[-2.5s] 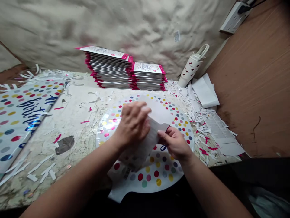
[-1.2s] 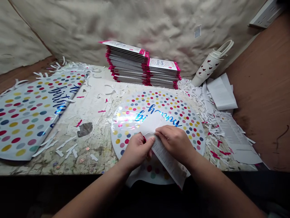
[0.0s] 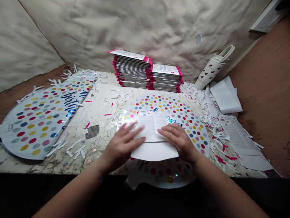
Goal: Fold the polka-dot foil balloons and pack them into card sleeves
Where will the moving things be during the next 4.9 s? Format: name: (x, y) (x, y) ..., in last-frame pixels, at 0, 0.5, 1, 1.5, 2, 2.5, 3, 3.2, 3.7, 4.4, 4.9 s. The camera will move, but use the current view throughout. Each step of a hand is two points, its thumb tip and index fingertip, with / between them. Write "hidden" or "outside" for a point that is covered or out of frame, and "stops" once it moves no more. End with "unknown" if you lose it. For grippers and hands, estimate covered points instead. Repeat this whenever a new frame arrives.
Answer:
white and pink card sleeve: (150, 137) (151, 132) (151, 127) (151, 129) (153, 130) (204, 114) (166, 65) (166, 68) stops
left hand: (136, 146)/(143, 138) (149, 158)/(150, 157) (152, 154)/(148, 160) (144, 139)/(144, 138) (145, 138)/(144, 134) (175, 122)/(182, 109) (167, 69)/(170, 65) (172, 93)/(172, 93) (131, 126)/(130, 119) (165, 160)/(160, 161) (157, 169)/(154, 172)
right hand: (168, 143)/(159, 136) (165, 154)/(161, 154) (158, 146)/(151, 139) (157, 154)/(153, 149) (159, 147)/(161, 152) (222, 114)/(220, 105) (212, 141)/(209, 136) (189, 176)/(180, 160) (191, 176)/(178, 169) (170, 165)/(167, 165) (200, 177)/(206, 180)

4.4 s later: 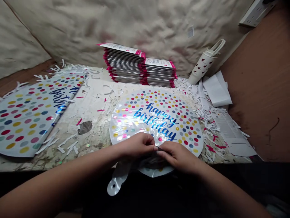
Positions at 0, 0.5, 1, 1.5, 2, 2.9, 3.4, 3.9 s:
polka-dot happy birthday foil balloon: (157, 128) (155, 127) (156, 123) (152, 127) (154, 109) (150, 111) (147, 112) (132, 108)
left hand: (157, 150)/(152, 152) (150, 159)/(147, 162) (120, 155)/(131, 147) (121, 148)/(132, 145) (119, 111)/(119, 115) (138, 135)/(138, 121) (164, 136)/(155, 118) (141, 145)/(141, 146)
right hand: (162, 155)/(160, 155) (190, 164)/(196, 167) (168, 151)/(162, 150) (193, 149)/(184, 135) (191, 116)/(190, 119) (172, 122)/(175, 113) (187, 110)/(193, 100) (125, 129)/(115, 119)

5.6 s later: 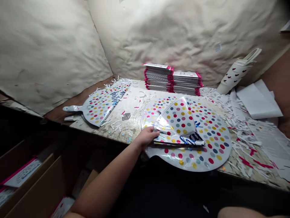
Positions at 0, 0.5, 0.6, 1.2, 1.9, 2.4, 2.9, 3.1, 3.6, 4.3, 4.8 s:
polka-dot happy birthday foil balloon: (178, 124) (177, 128) (176, 128) (172, 120) (184, 120) (176, 120) (175, 115) (171, 119) (171, 121) (169, 132) (170, 130)
left hand: (163, 134)/(162, 132) (162, 135)/(161, 135) (161, 135)/(160, 134) (156, 126)/(156, 124) (172, 124)/(176, 124) (191, 141)/(199, 132) (169, 127)/(172, 123) (152, 142)/(161, 136) (164, 146)/(169, 147) (171, 113)/(176, 108) (157, 106)/(160, 104)

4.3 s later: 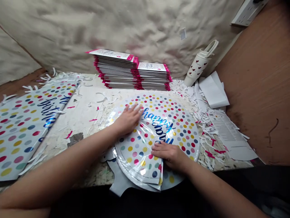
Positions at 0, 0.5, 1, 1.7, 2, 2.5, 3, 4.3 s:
polka-dot happy birthday foil balloon: (141, 151) (142, 148) (144, 148) (143, 138) (142, 137) (144, 139) (150, 149) (150, 135)
left hand: (141, 123)/(147, 115) (122, 117)/(126, 112) (143, 126)/(150, 122) (117, 136)/(124, 121) (149, 175)/(151, 149) (146, 173)/(149, 149) (139, 159)/(151, 150) (146, 139)/(139, 141)
right hand: (159, 156)/(151, 154) (162, 156)/(153, 153) (163, 154)/(154, 154) (165, 132)/(168, 140) (171, 133)/(174, 119) (166, 153)/(158, 142) (168, 155)/(177, 132) (148, 138)/(150, 122)

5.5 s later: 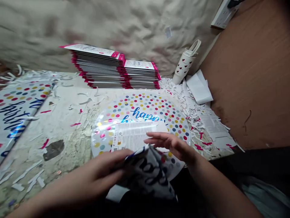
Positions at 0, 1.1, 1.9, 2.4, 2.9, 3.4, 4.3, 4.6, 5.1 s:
polka-dot happy birthday foil balloon: (147, 173) (166, 129) (154, 128) (141, 126) (144, 141) hidden hidden hidden hidden
white and pink card sleeve: (138, 136) (131, 156) (134, 155) (142, 142) (149, 130) (147, 158) (147, 159) (150, 162) (142, 154)
left hand: (132, 163)/(139, 152) (153, 141)/(153, 138) (150, 140)/(150, 138) (140, 136)/(128, 107) unknown
right hand: (152, 155)/(143, 139) (170, 133)/(168, 130) (156, 134)/(156, 132) (159, 130)/(157, 120) (150, 149)/(152, 134) (151, 120)/(150, 123) (141, 146)/(139, 148) (144, 145)/(139, 146) (177, 132)/(176, 124)

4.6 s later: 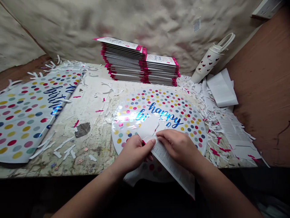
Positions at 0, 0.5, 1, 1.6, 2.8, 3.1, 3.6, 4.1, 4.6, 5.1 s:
white and pink card sleeve: (167, 154) (160, 146) (167, 125) (151, 134) (144, 127) (146, 126) (148, 120) (155, 122) (178, 121) (121, 37)
left hand: (159, 142)/(155, 155) (152, 139)/(150, 151) (151, 131)/(139, 98) (138, 158)/(146, 147) (145, 142)/(149, 154) (139, 135)/(140, 136) (143, 136)/(144, 141) (150, 138)/(150, 134) (153, 132)/(163, 117) (116, 41)/(123, 35)
right hand: (163, 138)/(157, 138) (197, 131)/(196, 123) (176, 128)/(176, 114) (167, 153)/(157, 145) (154, 144)/(146, 135) (155, 148)/(148, 141) (148, 140)/(145, 138) (158, 137)/(160, 139) (196, 126)/(195, 116) (202, 116)/(199, 108)

